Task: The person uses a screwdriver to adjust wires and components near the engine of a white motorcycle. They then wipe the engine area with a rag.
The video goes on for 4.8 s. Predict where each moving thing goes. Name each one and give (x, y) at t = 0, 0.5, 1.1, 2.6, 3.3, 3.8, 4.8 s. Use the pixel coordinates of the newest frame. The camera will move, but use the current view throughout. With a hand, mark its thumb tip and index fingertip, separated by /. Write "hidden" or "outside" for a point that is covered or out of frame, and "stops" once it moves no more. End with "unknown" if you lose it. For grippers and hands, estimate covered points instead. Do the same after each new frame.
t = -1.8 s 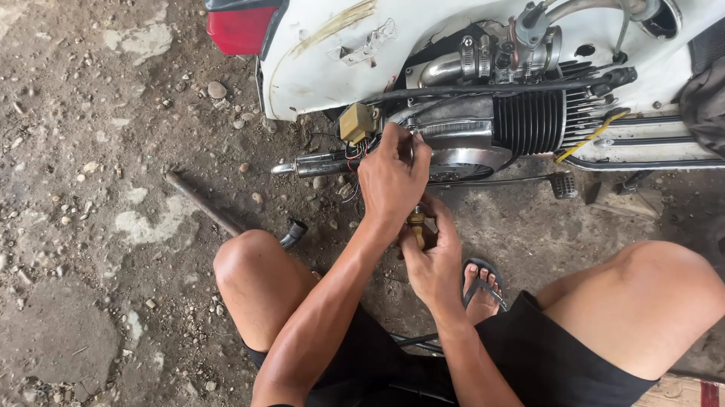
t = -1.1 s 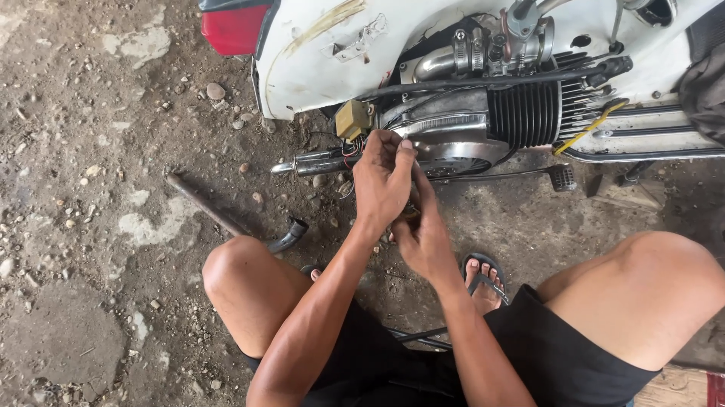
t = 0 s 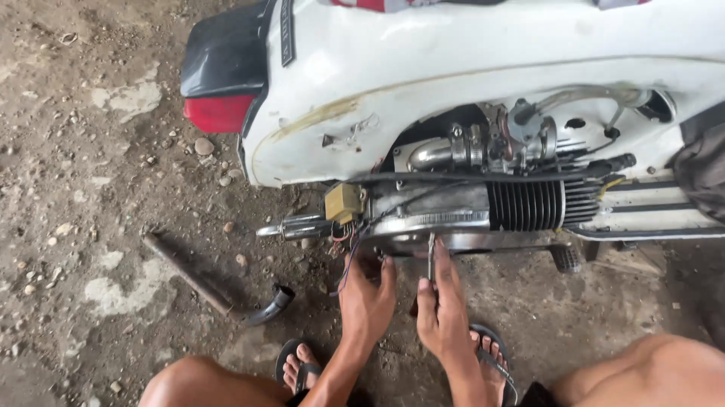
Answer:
yellow and brown screwdriver: (432, 274) (423, 275) (377, 309) (351, 310) (347, 308) (345, 303) (358, 302)
left hand: (390, 261)/(379, 256) (389, 263)/(347, 237) (393, 263)/(381, 248) (357, 284)/(380, 245) (337, 311)/(389, 255) (343, 310)/(389, 254) (379, 272)/(374, 256)
right hand: (423, 282)/(440, 240) (423, 285)/(434, 241) (372, 304)/(371, 261) (349, 279)/(352, 247) (362, 269)/(357, 242) (390, 261)/(345, 279) (353, 275)/(354, 261)

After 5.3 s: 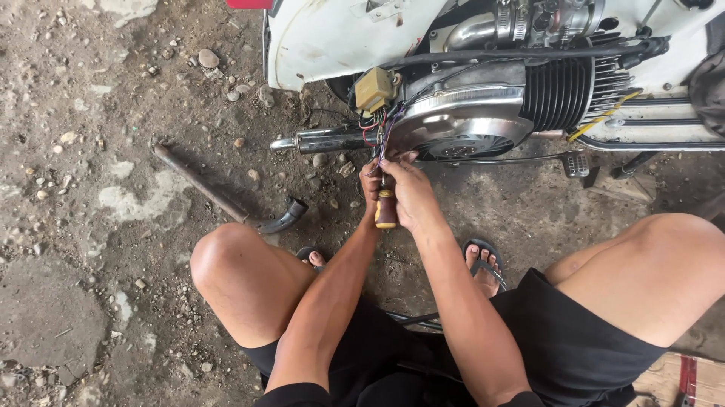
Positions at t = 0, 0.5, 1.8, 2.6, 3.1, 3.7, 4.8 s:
left hand: (377, 194)/(384, 184) (396, 198)/(398, 188) (406, 140)/(402, 156) (407, 141)/(402, 149) stops
right hand: (378, 162)/(376, 164) (370, 157)/(372, 166) (385, 172)/(383, 171) (394, 189)/(391, 191) (399, 184)/(378, 189) (393, 189)/(385, 198) (397, 191)/(376, 198)

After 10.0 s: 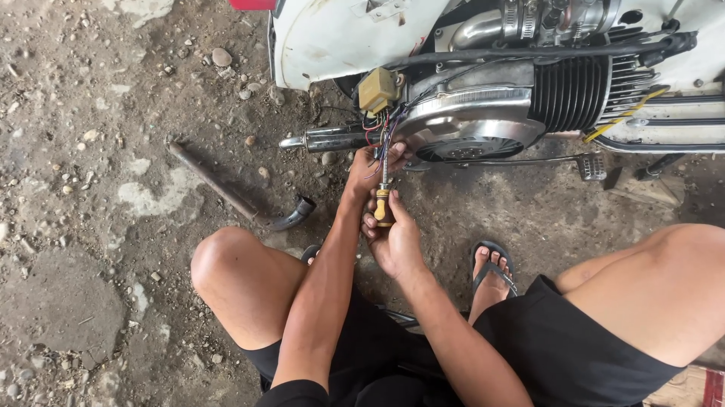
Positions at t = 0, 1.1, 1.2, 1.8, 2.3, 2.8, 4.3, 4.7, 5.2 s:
right hand: (393, 189)/(375, 193) (380, 192)/(382, 191) (382, 193)/(385, 194) (401, 184)/(377, 187) (375, 188)/(385, 167) (395, 184)/(381, 191) (401, 189)/(384, 183) (377, 192)/(375, 195) (375, 196)/(378, 197)

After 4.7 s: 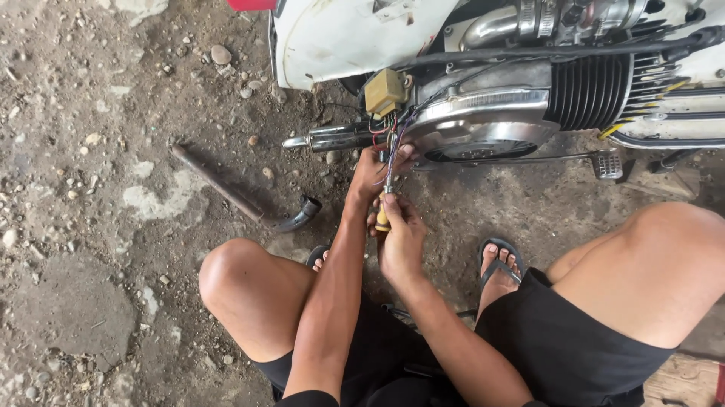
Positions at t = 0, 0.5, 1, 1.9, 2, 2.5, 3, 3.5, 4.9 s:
yellow and brown screwdriver: (389, 192) (392, 189) (396, 191) (391, 190) (393, 190) (394, 192) (395, 192) (392, 192) (408, 191)
left hand: (417, 145)/(416, 150) (414, 145)/(413, 149) (413, 143)/(412, 150) (415, 143)/(413, 150) (421, 142)/(418, 149) (420, 143)/(418, 147) (414, 142)/(413, 146) (414, 142)/(412, 147) (427, 154)/(416, 165)
right hand: (387, 195)/(384, 197) (385, 200)/(388, 199) (388, 194)/(390, 192) (389, 199)/(384, 200) (400, 194)/(382, 197) (406, 190)/(383, 195) (409, 190)/(383, 196) (399, 191)/(387, 200) (414, 201)/(400, 206)

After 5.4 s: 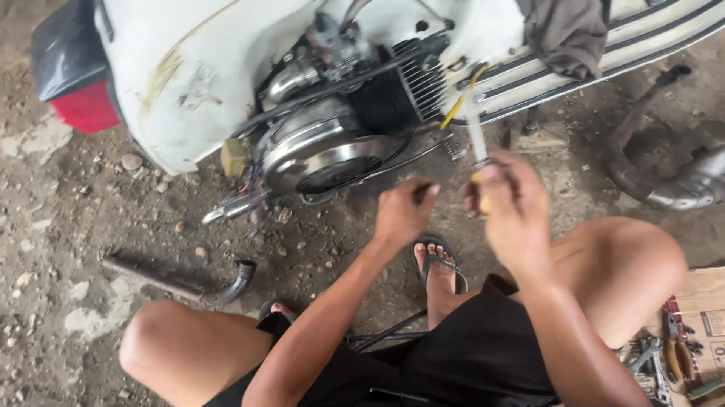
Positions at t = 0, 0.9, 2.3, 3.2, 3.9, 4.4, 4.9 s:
yellow and brown screwdriver: (480, 164) (592, 167) (367, 230) (471, 184) (596, 41) (528, 118) (492, 166)
gray rag: (565, 32) (565, 32) (565, 32) (565, 32) (560, 22) (477, 133) (466, 149)
small metal screw: hidden hidden (303, 215) (432, 184) (493, 119) (470, 125) hidden
left hand: (438, 190)/(434, 185) (482, 112)/(480, 121) (290, 213)/(302, 208) (433, 181)/(437, 181) (494, 124)/(492, 117) (470, 122)/(478, 132) (462, 157)/(472, 171)
right hand: (489, 168)/(483, 157) (603, 171)/(591, 153) (372, 243)/(360, 227) (460, 178)/(450, 198) (585, 38)/(585, 44) (504, 129)/(499, 112) (476, 168)/(489, 170)

